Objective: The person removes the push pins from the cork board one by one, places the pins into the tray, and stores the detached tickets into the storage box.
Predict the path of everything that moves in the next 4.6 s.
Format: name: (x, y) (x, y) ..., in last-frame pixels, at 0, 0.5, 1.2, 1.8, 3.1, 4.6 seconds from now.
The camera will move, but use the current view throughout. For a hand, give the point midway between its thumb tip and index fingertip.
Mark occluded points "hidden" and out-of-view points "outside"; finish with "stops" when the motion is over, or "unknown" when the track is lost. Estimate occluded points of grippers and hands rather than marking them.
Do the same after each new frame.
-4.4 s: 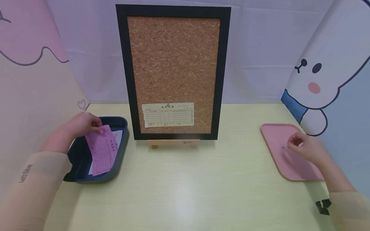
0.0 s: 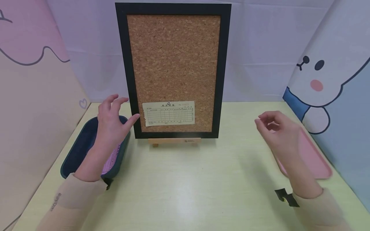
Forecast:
left hand: (132, 108) (140, 109) (145, 108) stops
right hand: (257, 120) (233, 119) (200, 114) (180, 110) (172, 105) (169, 104)

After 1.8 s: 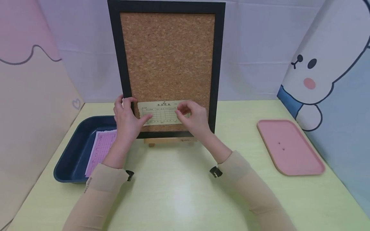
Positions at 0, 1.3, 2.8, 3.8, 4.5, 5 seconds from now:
right hand: (176, 110) (168, 104) (164, 103) stops

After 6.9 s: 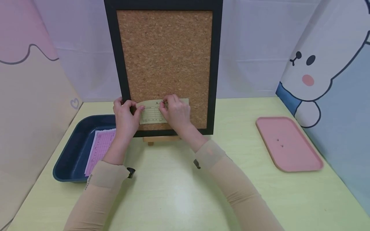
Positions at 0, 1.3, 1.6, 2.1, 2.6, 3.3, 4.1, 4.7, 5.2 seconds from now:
pale yellow paper ticket: (162, 112) (163, 112) (163, 111) (162, 111) (159, 109) (156, 109) (151, 112) (139, 117) (127, 122)
small metal push pin: (164, 101) (164, 101) (164, 102) (171, 100) (178, 96) (197, 89) (226, 87) (251, 92) (270, 96)
left hand: (140, 108) (140, 108) (139, 108) (137, 107) (134, 106) (131, 105) (125, 105) (113, 104) (103, 103)
right hand: (163, 102) (163, 104) (164, 104) (171, 100) (179, 95) (198, 89) (228, 87) (252, 91) (273, 95)

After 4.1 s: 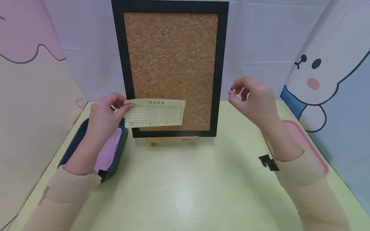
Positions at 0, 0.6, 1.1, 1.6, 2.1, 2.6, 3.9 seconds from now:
pale yellow paper ticket: (155, 113) (143, 118) (131, 122) (119, 123) (106, 126) (96, 132) (105, 149)
small metal push pin: (231, 90) (255, 95) (274, 100) (286, 107) (290, 114) (292, 123) (288, 143)
left hand: (129, 105) (118, 104) (108, 103) (99, 102) (91, 105) (90, 110) (108, 131)
right hand: (232, 90) (257, 95) (277, 99) (289, 106) (291, 115) (292, 124) (287, 144)

